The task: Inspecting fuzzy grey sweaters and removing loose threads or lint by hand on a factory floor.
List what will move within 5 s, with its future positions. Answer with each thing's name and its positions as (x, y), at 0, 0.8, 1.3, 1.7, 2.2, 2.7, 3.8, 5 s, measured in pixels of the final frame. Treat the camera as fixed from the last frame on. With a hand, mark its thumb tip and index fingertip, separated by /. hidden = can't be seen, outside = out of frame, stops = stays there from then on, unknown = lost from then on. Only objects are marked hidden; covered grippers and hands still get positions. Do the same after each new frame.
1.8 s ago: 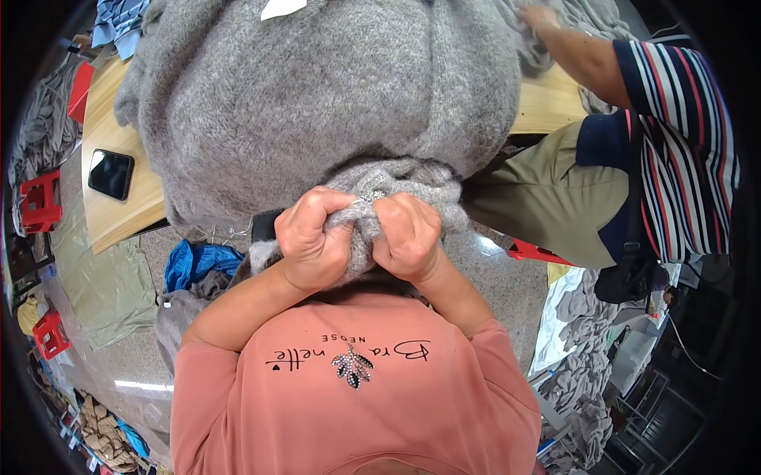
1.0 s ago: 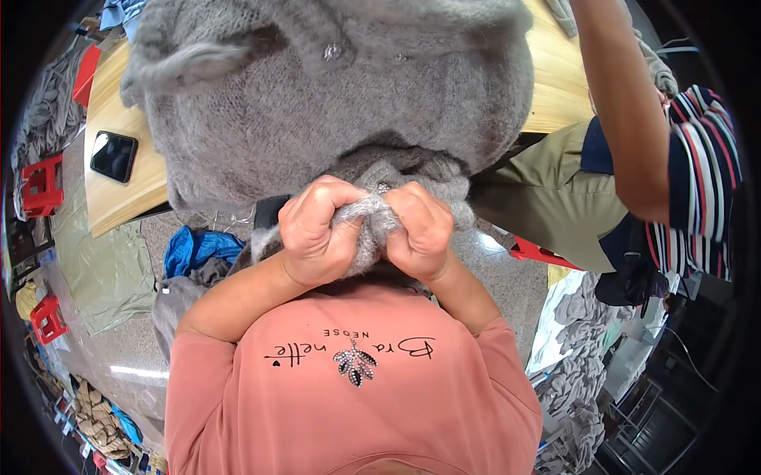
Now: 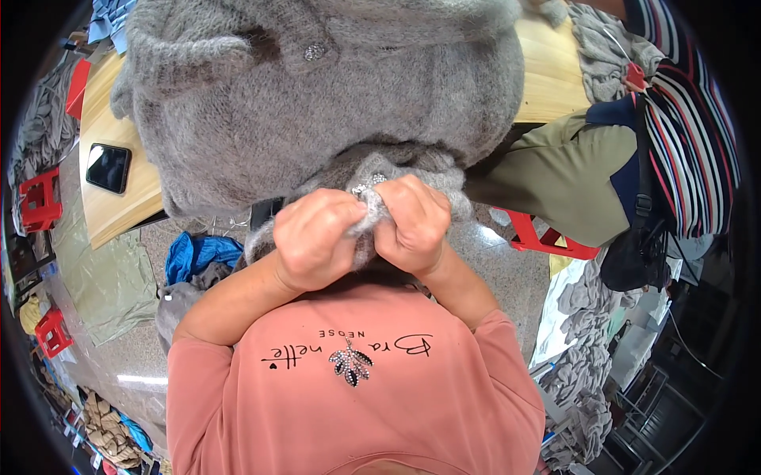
fuzzy grey sweater with jewelled buttons: (371, 196) (363, 209) (363, 213) (370, 212) (366, 220) (364, 216) (388, 203) (338, 229)
left hand: (345, 220)/(360, 211) (340, 217)/(342, 212) (349, 222)/(351, 223) (336, 208)/(339, 201) (310, 179)/(315, 173) (260, 154)/(272, 136) (363, 209)/(372, 208) (319, 263)/(330, 255)
right hand: (386, 214)/(383, 194) (377, 213)/(372, 207) (368, 214)/(366, 207) (411, 204)/(426, 188) (441, 229)/(442, 211) (447, 239)/(470, 213) (387, 224)/(386, 220) (357, 265)/(351, 258)

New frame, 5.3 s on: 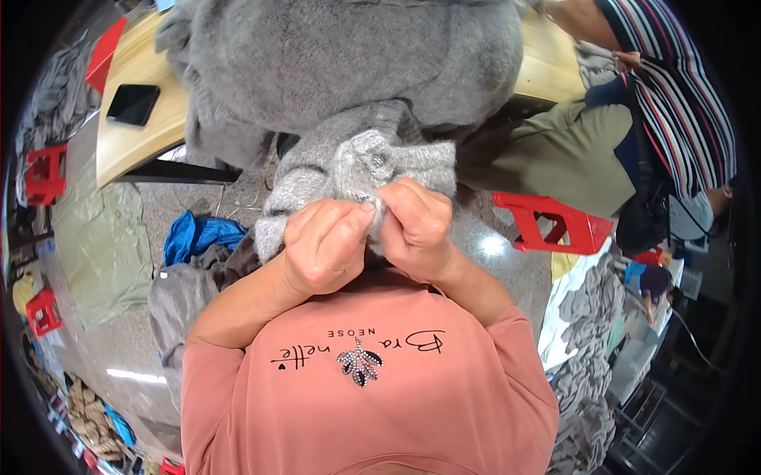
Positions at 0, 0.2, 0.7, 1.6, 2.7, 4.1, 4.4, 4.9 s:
fuzzy grey sweater with jewelled buttons: (354, 172) (368, 186) (455, 224) (416, 160) (434, 168) (387, 156) (380, 152) (380, 148)
left hand: (354, 219)/(369, 208) (363, 222)/(370, 211) (350, 261)/(336, 263) (371, 146)/(370, 145) (359, 205)/(358, 190) (354, 190)/(356, 179) (355, 183)/(357, 177) (364, 180)/(365, 175)
right hand: (387, 206)/(380, 198) (416, 202)/(413, 191) (575, 227)/(580, 213) (503, 188)/(501, 164) (380, 220)/(394, 220) (386, 191)/(375, 184) (384, 190)/(379, 180) (399, 189)/(386, 172)

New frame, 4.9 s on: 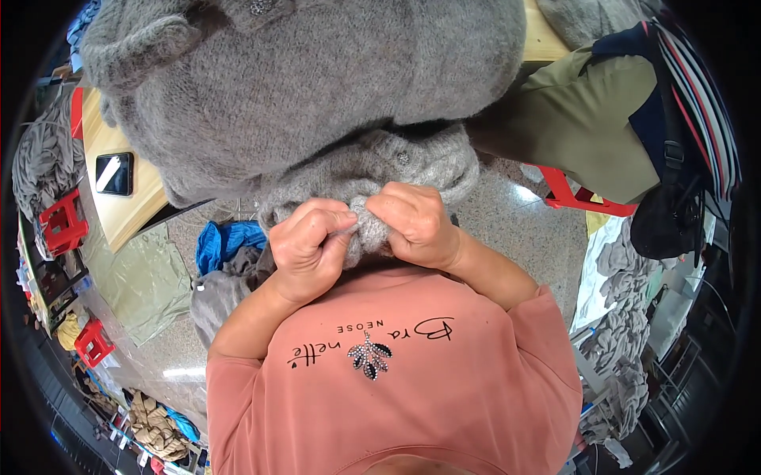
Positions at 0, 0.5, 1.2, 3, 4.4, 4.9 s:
fuzzy grey sweater with jewelled buttons: (363, 180) (362, 187) (364, 191) (208, 468) hidden hidden
fuzzy grey sweater with jewelled buttons: (297, 59) (297, 59) (297, 59) (297, 59) hidden (124, 198)
left hand: (349, 223)/(347, 222) (341, 234)/(345, 232) (358, 251)/(364, 252) outside unknown
right hand: (392, 218)/(373, 207) (393, 230)/(368, 220) (380, 233)/(375, 215) (395, 189)/(386, 178) (403, 214)/(404, 206) (412, 215)/(411, 211)

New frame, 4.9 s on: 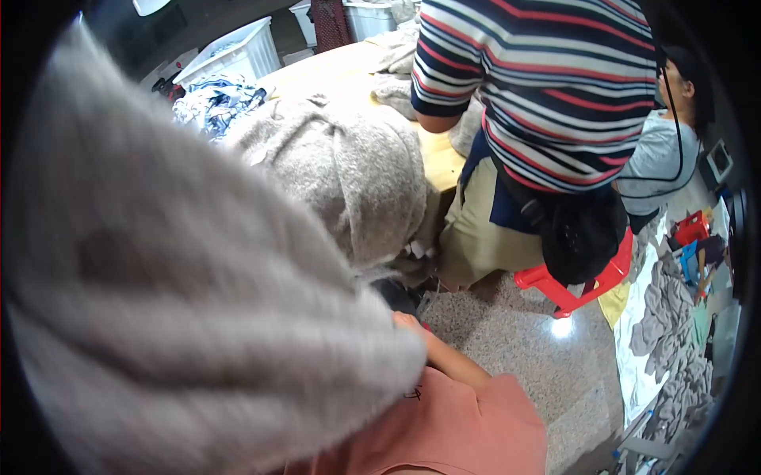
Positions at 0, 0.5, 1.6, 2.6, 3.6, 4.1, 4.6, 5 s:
fuzzy grey sweater with jewelled buttons: (190, 297) (361, 324) (357, 324) (349, 318) stops
left hand: outside (343, 299)/(348, 292) (349, 318)/(330, 287) (331, 312)/(333, 307) (336, 318)/(340, 314) (331, 322)/(331, 319) stops
right hand: (388, 330)/(387, 328) (426, 290)/(430, 274) (378, 286)/(376, 274) (351, 312)/(351, 305) (353, 328)/(343, 319) (345, 322)/(339, 315) (350, 329)/(339, 321) (349, 328)/(336, 321)

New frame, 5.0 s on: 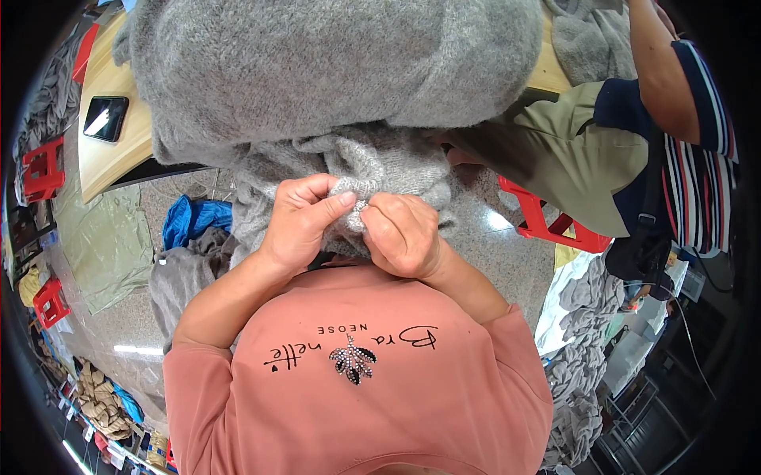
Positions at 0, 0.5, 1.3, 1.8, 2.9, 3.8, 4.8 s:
fuzzy grey sweater with jewelled buttons: (357, 185) (355, 184) (386, 179) (402, 178) (410, 190) (398, 182) (399, 185)
left hand: (351, 199)/(354, 199) (334, 212)/(350, 197) (323, 200)/(333, 197) (310, 193)/(317, 192) (320, 203)/(323, 198) (314, 194)/(320, 193) (319, 189)/(335, 182)
right hand: (375, 220)/(367, 210) (374, 211)/(368, 196) (360, 217)/(366, 211) (337, 210)/(353, 208) (347, 223)/(359, 219) (344, 205)/(348, 201) (348, 193)/(351, 191)

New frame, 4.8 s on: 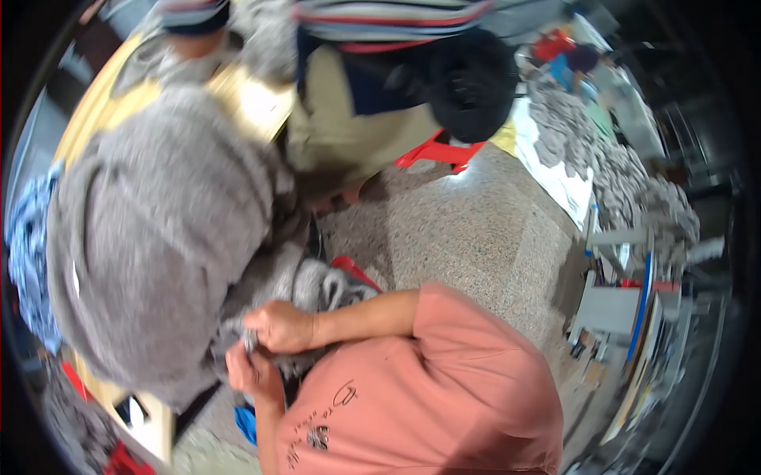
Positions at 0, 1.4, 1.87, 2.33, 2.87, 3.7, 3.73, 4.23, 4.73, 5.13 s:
fuzzy grey sweater with jewelled buttons: (283, 297) (252, 328) (254, 329) (265, 336) (258, 331) (239, 337) (239, 337) (236, 340) (240, 335) (245, 335)
left hand: (246, 350)/(246, 339) (272, 337)/(270, 335) (268, 334)/(268, 335) (251, 331)/(252, 331) (218, 341)/(218, 339) (259, 343)/(265, 355) (258, 343)/(265, 353) (240, 345)/(251, 347) (254, 347)/(258, 348) (262, 348)/(258, 341)
right hand: (261, 336)/(263, 332) (265, 337)/(267, 332) (264, 330)/(260, 328) (264, 313)/(257, 304) (305, 276)/(281, 268) (275, 339)/(259, 340) (274, 339)/(258, 341) (276, 347)/(258, 348) (269, 340)/(257, 343) (284, 327)/(260, 339)

